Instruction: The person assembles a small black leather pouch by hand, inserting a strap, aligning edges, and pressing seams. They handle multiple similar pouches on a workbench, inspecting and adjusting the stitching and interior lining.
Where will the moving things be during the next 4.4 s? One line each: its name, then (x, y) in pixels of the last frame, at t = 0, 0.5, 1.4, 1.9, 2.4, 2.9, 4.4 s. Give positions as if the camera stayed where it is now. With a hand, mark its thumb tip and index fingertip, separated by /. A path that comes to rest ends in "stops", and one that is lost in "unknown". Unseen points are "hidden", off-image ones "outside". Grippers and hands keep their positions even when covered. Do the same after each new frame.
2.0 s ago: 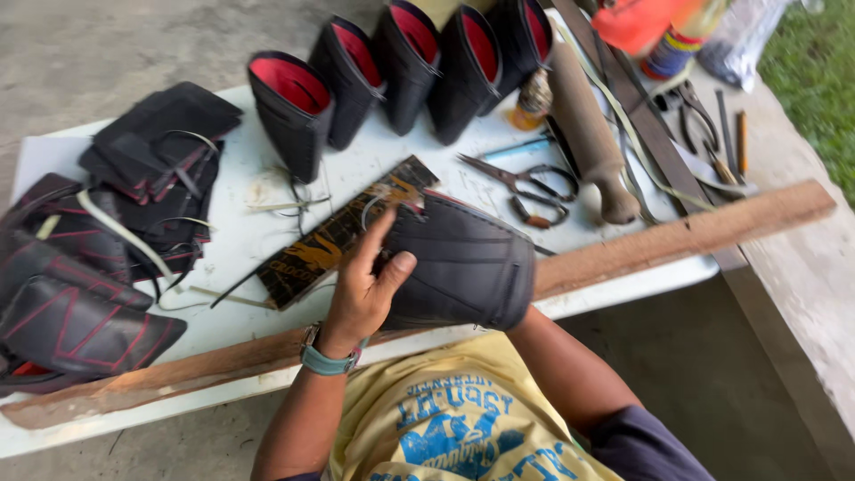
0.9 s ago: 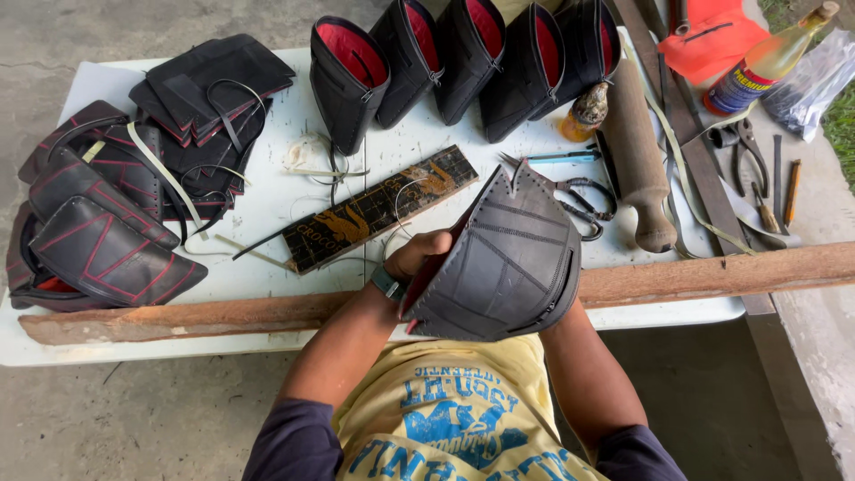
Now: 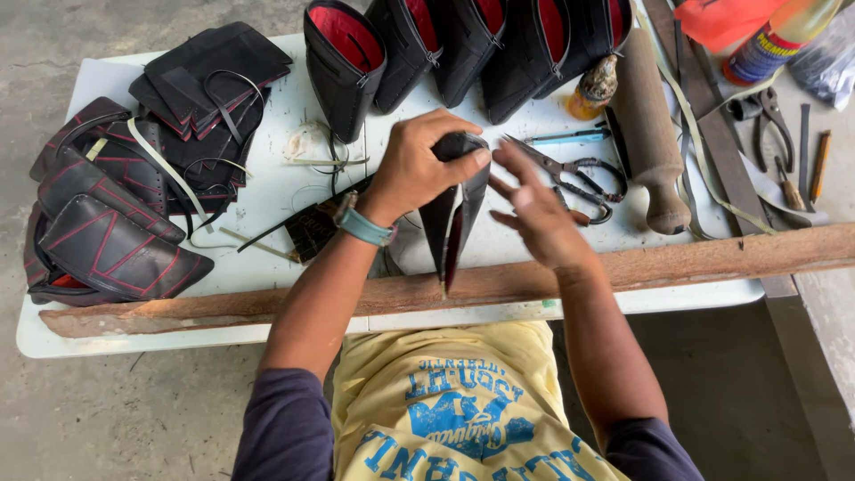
black leather pouch with red lining: (454, 203) (456, 209) (457, 209) (441, 188) (437, 191) (437, 191) (429, 192)
left hand: (484, 155)/(476, 135) (473, 163)/(469, 119) (468, 159)/(455, 111) (457, 150)/(447, 91) (436, 176)/(411, 119) (436, 174)/(404, 118) (428, 223)/(392, 140)
right hand: (522, 192)/(510, 149) (485, 178)/(482, 141) (463, 178)/(479, 139) (462, 172)/(462, 126) (446, 187)/(456, 141) (440, 183)/(456, 142) (431, 205)/(449, 141)

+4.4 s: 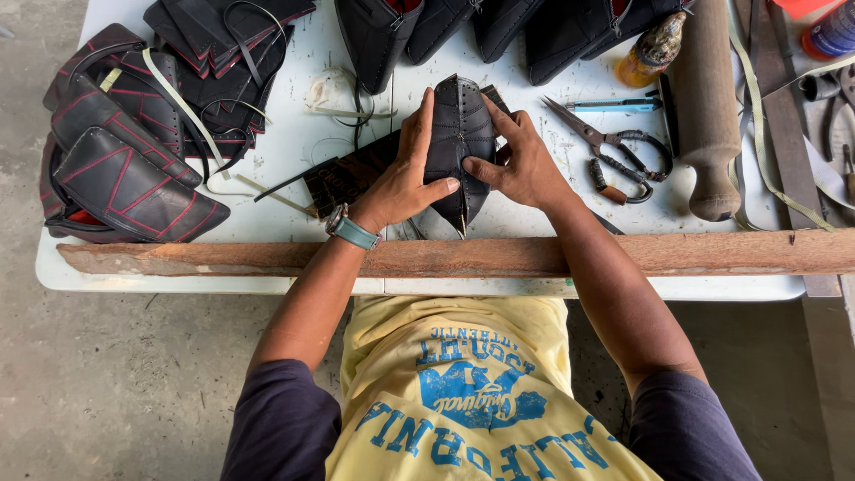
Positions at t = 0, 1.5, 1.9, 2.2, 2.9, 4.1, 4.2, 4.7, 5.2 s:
black leather pouch with red lining: (460, 152) (462, 154) (452, 160) (463, 151) (452, 163) (503, 150) (535, 188) (529, 182) (502, 180)
left hand: (455, 185)/(424, 90) (462, 206)/(431, 93) (452, 201)/(400, 124) (467, 184)/(432, 114) (469, 95)/(461, 57) (490, 135)/(491, 78) (518, 163)/(519, 125) (535, 171)/(524, 161) (503, 156)/(492, 159)
right hand: (461, 166)/(485, 96) (467, 202)/(486, 92) (464, 199)/(487, 125) (468, 192)/(473, 145) (473, 161)/(474, 122) (537, 183)/(536, 105) (536, 171)/(534, 77) (546, 174)/(546, 157) (526, 161)/(529, 166)

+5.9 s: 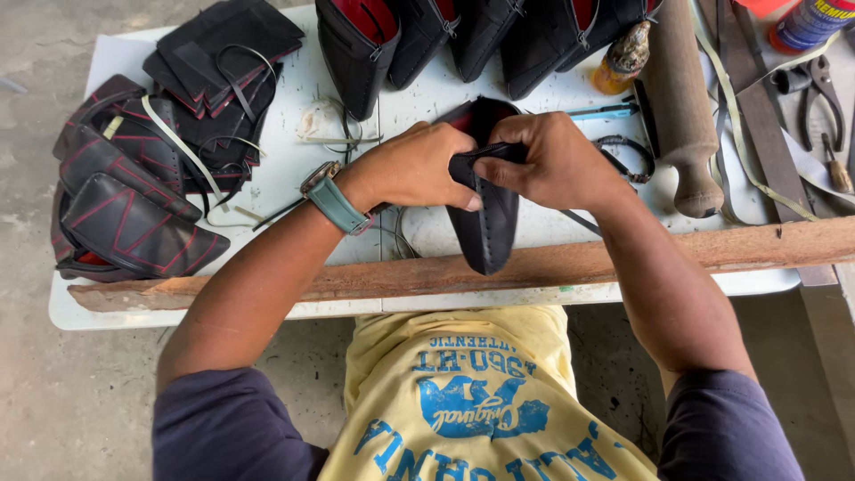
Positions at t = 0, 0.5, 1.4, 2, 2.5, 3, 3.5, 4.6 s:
black leather pouch with red lining: (484, 190) (505, 118) (519, 165) (496, 149) (433, 178) stops
left hand: (475, 202)/(462, 171) (476, 151)/(489, 143) (524, 134)/(520, 86) (499, 197)/(485, 105) (433, 225)/(440, 145) (446, 218)/(442, 164) (440, 207)/(432, 161) (442, 198)/(435, 165)
right hand: (479, 169)/(488, 161) (526, 162)/(562, 96) (538, 125)/(526, 120) (508, 151)/(523, 109) (448, 222)/(447, 169) (453, 200)/(449, 170) (464, 181)/(445, 158) (455, 192)/(450, 166)

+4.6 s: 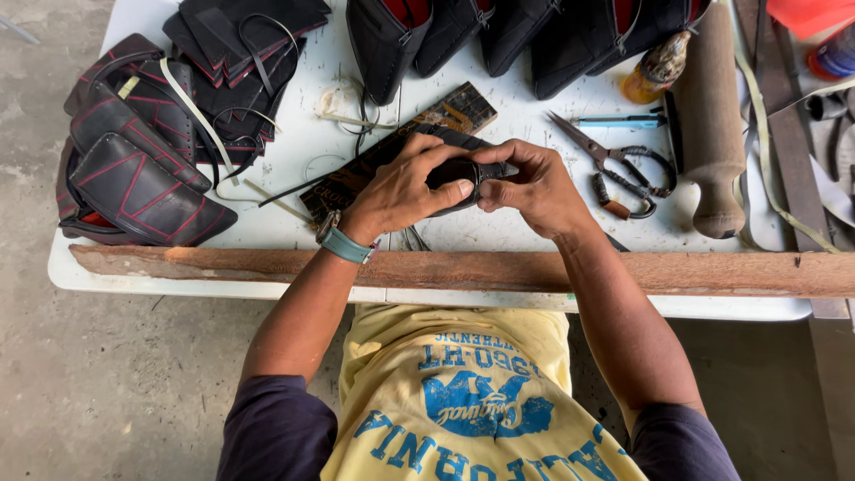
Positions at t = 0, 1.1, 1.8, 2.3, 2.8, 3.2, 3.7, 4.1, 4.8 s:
black leather pouch with red lining: (454, 168) (454, 164) (458, 188) (461, 190) (458, 188) (463, 191) (463, 190) (471, 186) (457, 197)
left hand: (467, 193)/(460, 158) (461, 178)/(454, 139) (478, 242)/(470, 173) (482, 250)/(473, 180) (480, 250)/(476, 183) (481, 249)/(479, 194) (479, 250)/(473, 185) (475, 240)/(477, 175) (471, 214)/(467, 165)
right hand: (481, 188)/(478, 160) (470, 173)/(467, 144) (496, 232)/(479, 187) (493, 243)/(482, 196) (495, 246)/(482, 200) (500, 249)/(483, 204) (493, 238)/(487, 207) (491, 242)/(478, 210) (488, 208)/(486, 192)

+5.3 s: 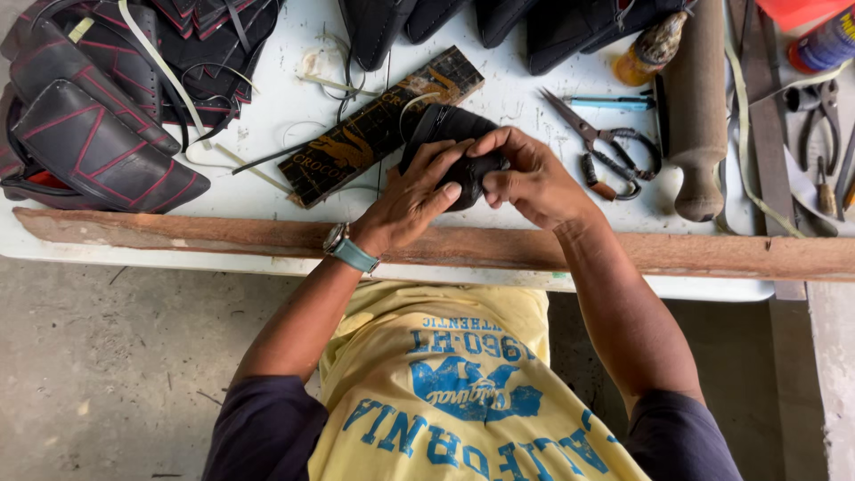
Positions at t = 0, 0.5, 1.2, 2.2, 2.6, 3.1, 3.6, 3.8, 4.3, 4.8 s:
black leather pouch with red lining: (457, 154) (465, 139) (470, 195) (540, 157) (542, 162) (505, 183) (535, 185) (538, 194) (531, 218) (523, 226)
left hand: (459, 191)/(466, 145) (471, 175)/(471, 125) (470, 179)/(473, 152) (544, 241)/(515, 192) (528, 219)/(514, 122) (511, 173)/(508, 93) (564, 167)/(572, 72) (565, 160)/(574, 81) (555, 182)/(569, 112) (532, 167)/(542, 128)
right hand: (486, 185)/(480, 156) (478, 170)/(483, 148) (489, 180)/(485, 147) (590, 156)/(527, 147) (571, 185)/(536, 136) (516, 189)/(522, 129) (565, 144)/(589, 81) (568, 141)/(590, 80) (556, 166)/(580, 116) (539, 168)/(571, 140)

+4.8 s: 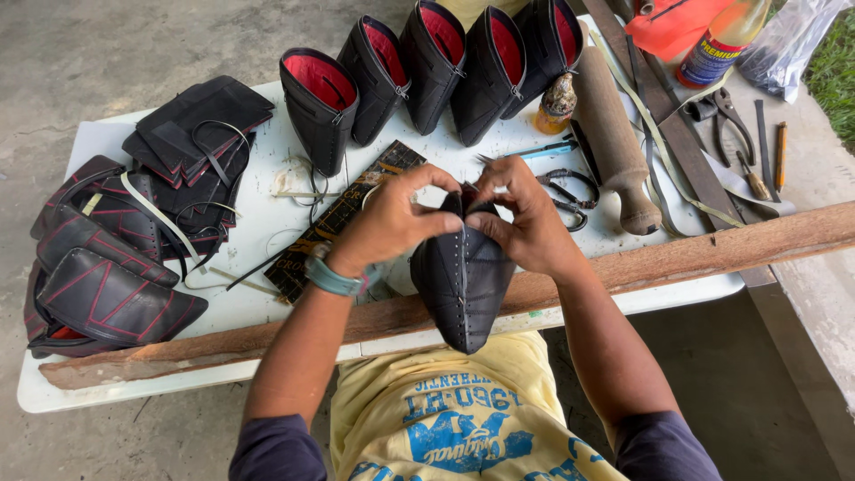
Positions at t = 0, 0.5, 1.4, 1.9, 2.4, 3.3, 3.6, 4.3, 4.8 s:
black leather pouch with red lining: (464, 271) (460, 250) (444, 233) (446, 237) (449, 241) (448, 251) (444, 234) (461, 216) (448, 253)
left hand: (458, 221)/(459, 189) (463, 210)/(443, 154) (443, 194)/(436, 147) (447, 195)/(438, 155) (448, 194)/(440, 157) (454, 192)/(448, 161) (490, 266)/(424, 162) (473, 260)/(475, 203) (456, 265)/(462, 228)
right hand: (465, 220)/(479, 194) (464, 198)/(472, 148) (457, 178)/(454, 153) (458, 183)/(457, 158) (457, 184)/(459, 159) (464, 192)/(468, 173) (471, 201)/(473, 167) (477, 238)/(476, 206) (498, 244)/(484, 222)

